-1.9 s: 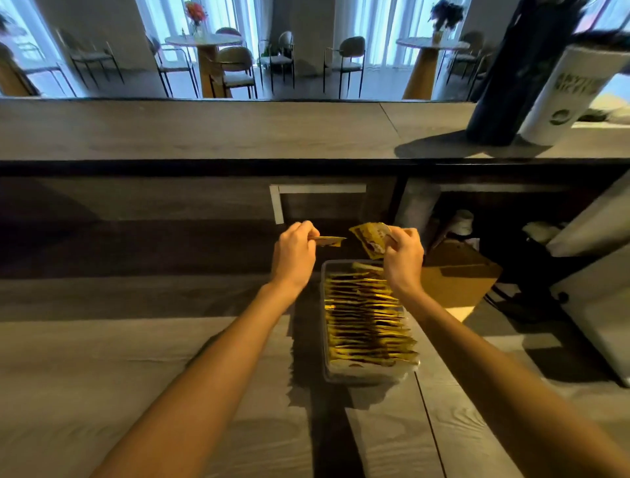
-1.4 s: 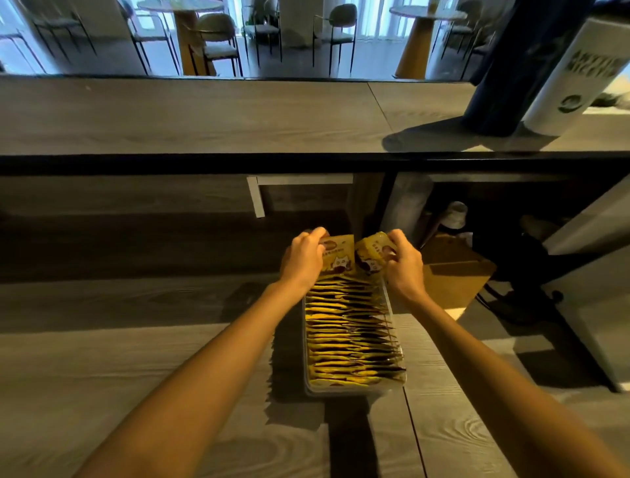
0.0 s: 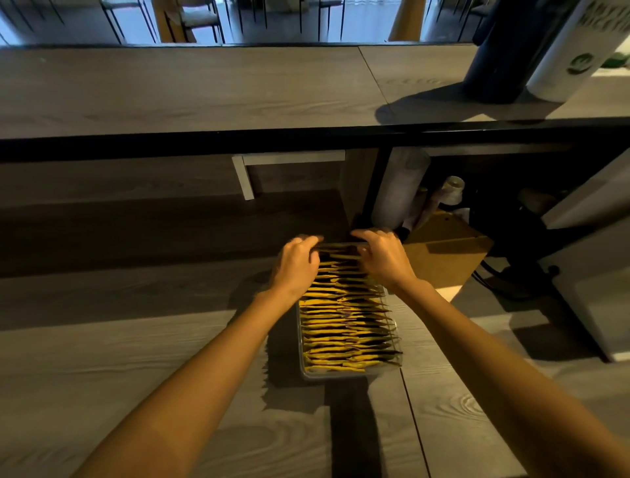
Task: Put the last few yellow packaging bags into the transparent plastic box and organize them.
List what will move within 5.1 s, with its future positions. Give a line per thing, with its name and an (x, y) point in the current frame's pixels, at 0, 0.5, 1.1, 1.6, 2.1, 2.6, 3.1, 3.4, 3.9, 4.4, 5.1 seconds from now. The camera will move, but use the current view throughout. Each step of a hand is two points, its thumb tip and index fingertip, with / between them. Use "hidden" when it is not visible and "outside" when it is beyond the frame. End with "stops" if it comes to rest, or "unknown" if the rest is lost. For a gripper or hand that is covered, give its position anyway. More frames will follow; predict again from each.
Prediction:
left hand: (313, 250)/(320, 235) (336, 362)/(330, 349) (327, 331)/(327, 321) (336, 349)/(330, 322) (334, 357)/(333, 345) (329, 327)/(332, 311) (324, 327)/(340, 309) (321, 317)/(333, 314) (323, 304)/(332, 288) (323, 308)/(330, 295) (323, 287)/(329, 274)
right hand: (361, 245)/(353, 230) (370, 353)/(367, 341) (367, 328)/(356, 318) (370, 350)/(364, 328) (371, 355)/(356, 338) (373, 333)/(362, 310) (366, 324)/(356, 308) (364, 320)/(356, 309) (370, 302)/(366, 291) (364, 301)/(353, 291) (361, 288)/(360, 281)

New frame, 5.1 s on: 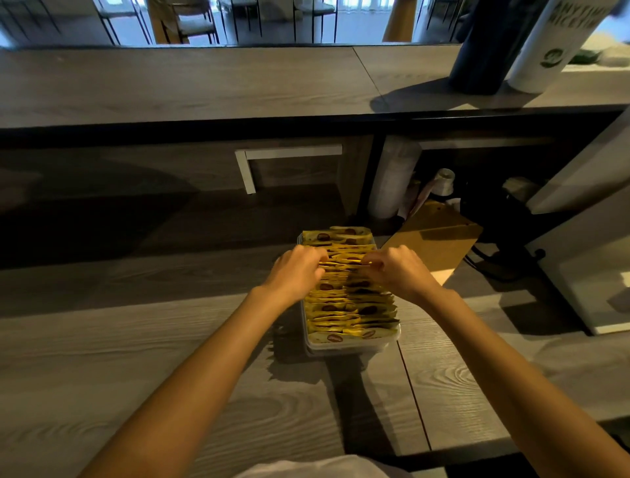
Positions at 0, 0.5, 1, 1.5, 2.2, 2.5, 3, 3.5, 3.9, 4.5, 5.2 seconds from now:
left hand: (324, 266)/(329, 255) (322, 263)/(320, 255) (323, 259)/(323, 257) (324, 243)/(324, 220) (317, 229)/(320, 215) (331, 255)/(324, 235) (329, 240)/(322, 222) (339, 301)/(326, 269) (332, 282)/(322, 255) (339, 306)/(323, 275) (320, 330)/(305, 320)
right hand: (360, 267)/(358, 261) (356, 262)/(346, 250) (356, 259)/(346, 247) (357, 243)/(349, 220) (358, 232)/(351, 215) (345, 246)/(347, 229) (345, 234)/(346, 213) (354, 291)/(358, 267) (354, 278)/(352, 250) (370, 296)/(374, 265) (361, 346)/(382, 299)

